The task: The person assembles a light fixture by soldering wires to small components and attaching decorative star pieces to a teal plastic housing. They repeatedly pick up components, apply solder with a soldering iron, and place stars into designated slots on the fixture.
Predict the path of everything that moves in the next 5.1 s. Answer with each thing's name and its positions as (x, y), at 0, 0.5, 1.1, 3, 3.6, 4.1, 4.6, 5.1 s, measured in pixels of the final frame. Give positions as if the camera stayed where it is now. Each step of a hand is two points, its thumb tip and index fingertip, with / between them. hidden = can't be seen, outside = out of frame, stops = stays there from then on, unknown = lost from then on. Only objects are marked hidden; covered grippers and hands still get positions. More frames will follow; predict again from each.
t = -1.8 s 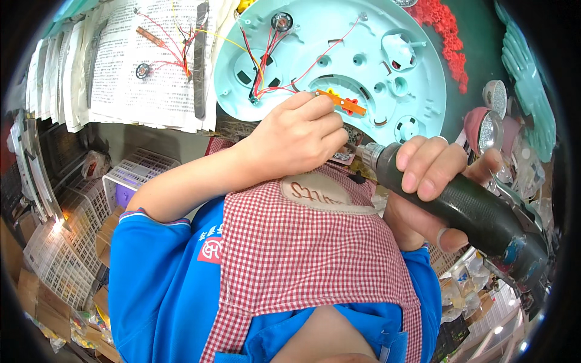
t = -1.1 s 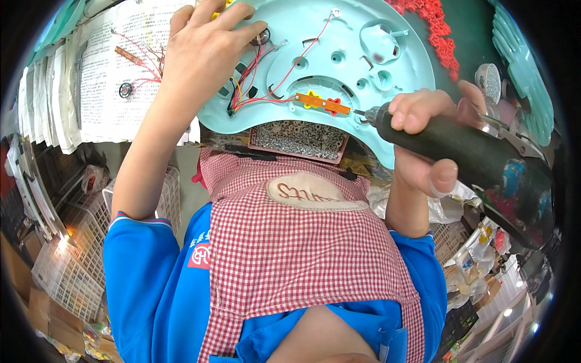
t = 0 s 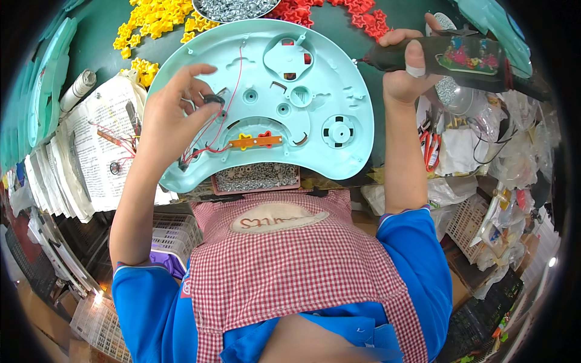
black electric screwdriver: (445, 56) (438, 126) (424, 130) (417, 140) (412, 139) (418, 116) (426, 107) (420, 120)
wire harness with speaker and orange board: (207, 132) (201, 112) (246, 128) (280, 133) (282, 133) (288, 128) (297, 110) (297, 110)
left hand: (213, 111)/(211, 76) (167, 89)/(175, 74) (246, 139)/(255, 122) (298, 113)/(313, 100) (300, 111)/(318, 94) (300, 101)/(303, 92) (259, 19)/(260, 11) outside
right hand: (418, 48)/(431, 22) (490, 194)/(485, 84) (457, 176)/(462, 65) (454, 228)/(470, 75) (452, 228)/(465, 73) (435, 167)/(436, 44) (455, 164)/(448, 25) (443, 198)/(448, 33)

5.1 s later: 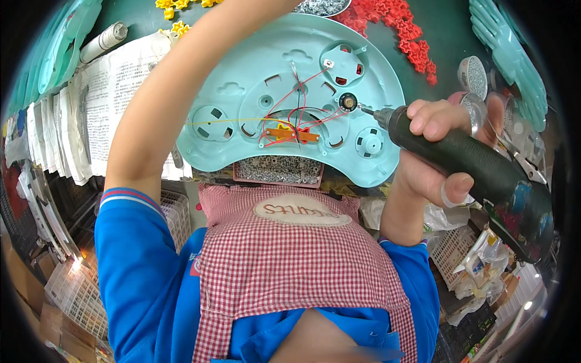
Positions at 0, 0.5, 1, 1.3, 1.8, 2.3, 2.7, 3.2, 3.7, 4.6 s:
black electric screwdriver: (463, 159) (452, 171) (453, 168) (457, 144) (447, 112) (478, 139) stops
wire harness with speaker and orange board: (298, 118) (298, 118) (298, 118) (298, 118) (298, 118) (298, 118) (260, 108) (310, 106) (314, 121) (299, 128)
wire harness with speaker and orange board: (162, 123) (162, 123) (162, 123) (162, 123) (162, 123) (165, 101) (185, 109) (147, 102) (135, 132) (135, 132)
left hand: outside (326, 129)/(329, 114) (327, 123)/(331, 111) (319, 116)/(322, 98) (316, 114)/(313, 102) (171, 112)/(170, 111) (196, 116)/(195, 98) (140, 93)/(132, 85) (281, 107)/(293, 96) (270, 141)/(276, 129)
right hand: (466, 222)/(494, 91) (459, 258)/(491, 98) (456, 254)/(494, 101) (455, 204)/(472, 66) (437, 139)/(430, 36) (490, 147)/(509, 170) (224, 96)/(223, 85) (320, 42)/(307, 38) (333, 107)/(316, 102) (291, 134)/(291, 120)

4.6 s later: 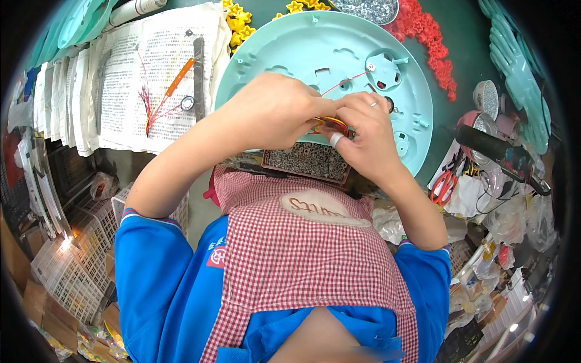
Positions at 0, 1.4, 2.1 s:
wire harness with speaker and orange board: (334, 123) (344, 113) (337, 117)
left hand: (311, 129)/(319, 118) (309, 102)/(306, 96) (307, 142)/(302, 83)
right hand: (331, 125)/(333, 112) (334, 98)/(319, 86) (327, 98)/(319, 91)

